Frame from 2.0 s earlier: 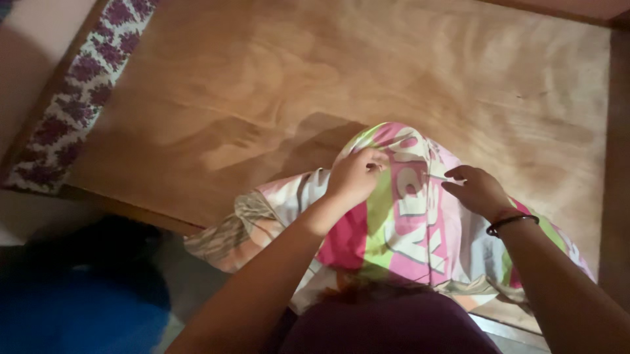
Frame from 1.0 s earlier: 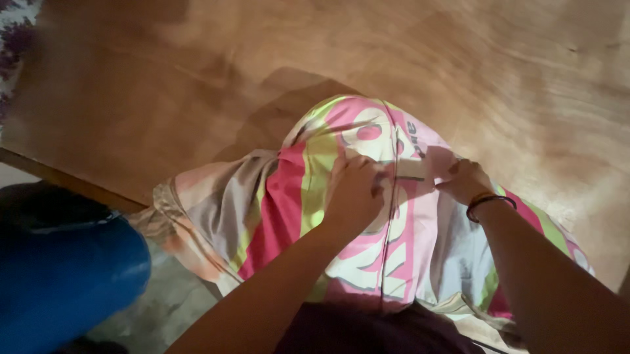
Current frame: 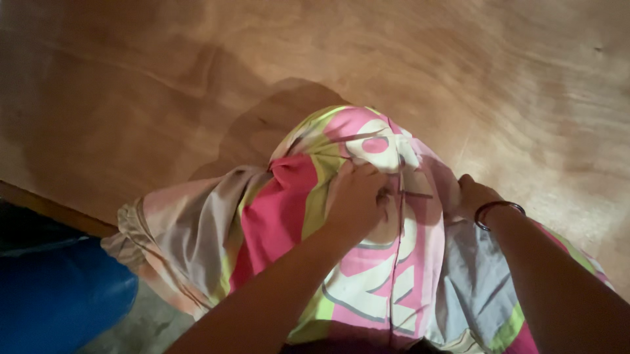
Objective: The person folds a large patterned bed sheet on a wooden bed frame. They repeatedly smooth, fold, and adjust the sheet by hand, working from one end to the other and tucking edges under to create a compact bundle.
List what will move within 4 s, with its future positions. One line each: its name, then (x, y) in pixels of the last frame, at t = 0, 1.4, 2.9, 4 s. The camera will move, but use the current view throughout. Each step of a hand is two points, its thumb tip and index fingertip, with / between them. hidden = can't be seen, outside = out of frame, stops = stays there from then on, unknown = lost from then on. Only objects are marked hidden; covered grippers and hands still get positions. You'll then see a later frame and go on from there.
pink, green and white patterned bed sheet: (364, 241) (349, 256) (276, 265) (310, 282)
left hand: (384, 197)/(387, 191) (468, 251)/(492, 241) outside (456, 310)/(429, 303)
right hand: (445, 217)/(463, 189) (482, 324)/(500, 301) (387, 300)/(393, 283) outside

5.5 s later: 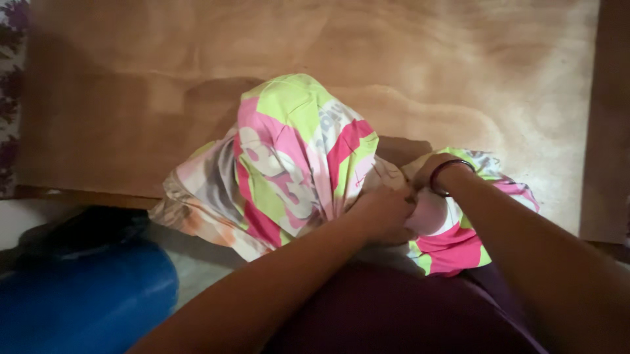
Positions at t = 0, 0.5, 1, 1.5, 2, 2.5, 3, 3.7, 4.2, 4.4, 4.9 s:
pink, green and white patterned bed sheet: (320, 177) (309, 179) (323, 179) (338, 187) (335, 212) (315, 217) (321, 297) hidden hidden outside outside
left hand: (413, 238)/(404, 213) (409, 172)/(395, 203) (447, 160)/(430, 172) (430, 185)/(411, 187) (426, 211)/(413, 205) (410, 212)/(397, 204) (384, 187)/(394, 165) unknown
right hand: (408, 186)/(425, 180) (406, 201)/(434, 194) (431, 217)/(436, 191) (452, 200)/(452, 193) (447, 213)/(432, 182) (431, 209)/(443, 186) (446, 233)/(469, 201) unknown

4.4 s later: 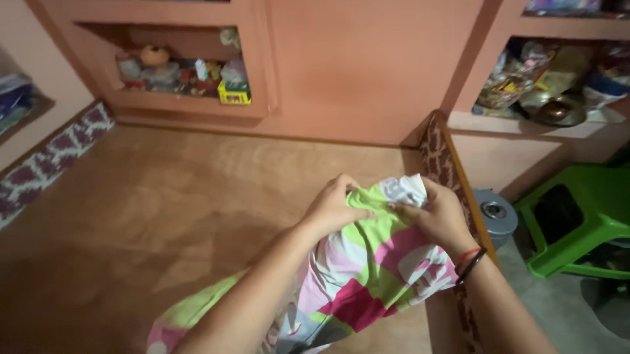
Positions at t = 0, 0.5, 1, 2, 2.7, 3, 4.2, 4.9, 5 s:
pink, green and white patterned bed sheet: (349, 275) (304, 273) (295, 276) (315, 313) (294, 320) (294, 317) (355, 286) (348, 281) (341, 285)
left hand: (373, 214)/(357, 187) (368, 252)/(387, 238) (323, 293)/(352, 271) (320, 241)/(318, 237) (373, 284)/(367, 275) (381, 262)/(371, 236) (396, 207)/(390, 195) (318, 223)/(319, 216) (301, 226)/(304, 218)
right hand: (391, 207)/(398, 194) (400, 217)/(394, 235) (360, 257)/(355, 258) (305, 298)/(307, 288) (336, 252)/(359, 253) (364, 227)/(366, 228) (411, 201)/(412, 200) (355, 212)/(354, 210) (338, 219)/(338, 217)

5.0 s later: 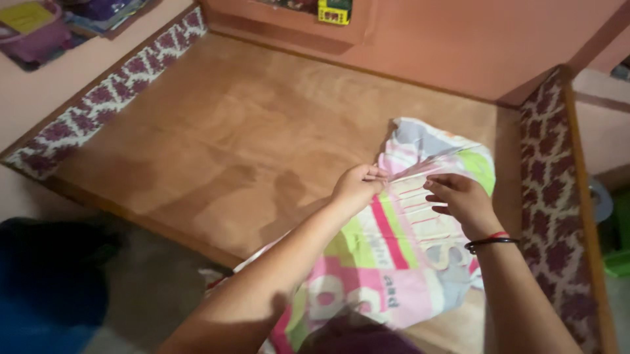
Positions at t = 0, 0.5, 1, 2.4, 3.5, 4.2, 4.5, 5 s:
pink, green and white patterned bed sheet: (389, 241) (370, 241) (365, 248) (362, 233) (362, 233) (362, 233) (362, 233) (337, 241)
left hand: (385, 182)/(388, 173) (311, 209)/(315, 203) (309, 240)/(312, 232) (164, 226)/(171, 221) (224, 171)/(227, 173) (236, 181)/(237, 183) (250, 191)/(250, 192) (254, 192)/(254, 194)
right hand: (430, 184)/(428, 181) (362, 213)/(363, 208) (362, 251)/(358, 236) (240, 222)/(247, 219) (268, 201)/(272, 205) (274, 226)/(280, 231) (278, 231)/(291, 231) (269, 229)/(291, 234)

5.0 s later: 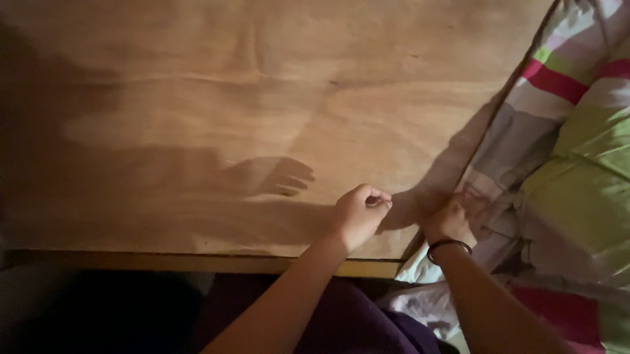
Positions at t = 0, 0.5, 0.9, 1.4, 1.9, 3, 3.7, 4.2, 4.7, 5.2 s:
pink, green and white patterned bed sheet: (561, 187) (561, 185) (582, 175) (605, 171) (629, 196) outside outside outside (590, 255) (575, 235)
left hand: (390, 202)/(387, 200) (396, 206)/(392, 203) (413, 217)/(408, 210) (449, 239)/(441, 218) (455, 266)/(458, 247) (530, 280)/(510, 263) outside unknown
right hand: (413, 213)/(453, 201) (467, 207)/(482, 206) (479, 218)/(482, 217) (493, 232)/(494, 237) (490, 251)/(494, 242) (546, 247)/(549, 241) unknown

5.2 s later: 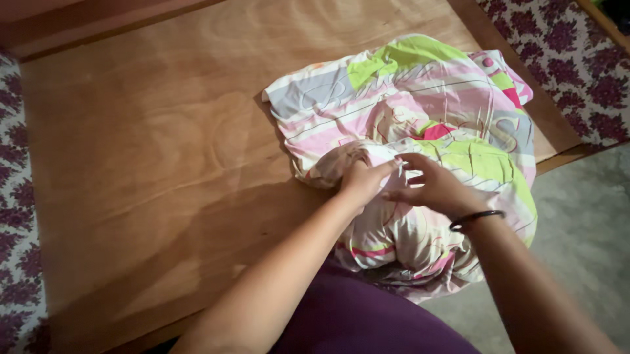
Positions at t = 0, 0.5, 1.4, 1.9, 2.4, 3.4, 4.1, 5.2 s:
pink, green and white patterned bed sheet: (413, 162) (415, 168) (408, 159) (429, 165) (579, 170) (449, 163) (409, 180) (464, 204)
left hand: (395, 162)/(389, 164) (399, 168)/(387, 173) (380, 251)/(379, 236) (417, 229)/(413, 212) outside (351, 78)/(335, 54) (287, 138)/(283, 136) (302, 214)/(302, 219)
right hand: (388, 198)/(399, 159) (372, 220)/(399, 193) (395, 220)/(421, 205) (424, 197)/(447, 174) outside outside (373, 132)/(375, 131) (396, 222)/(397, 216)

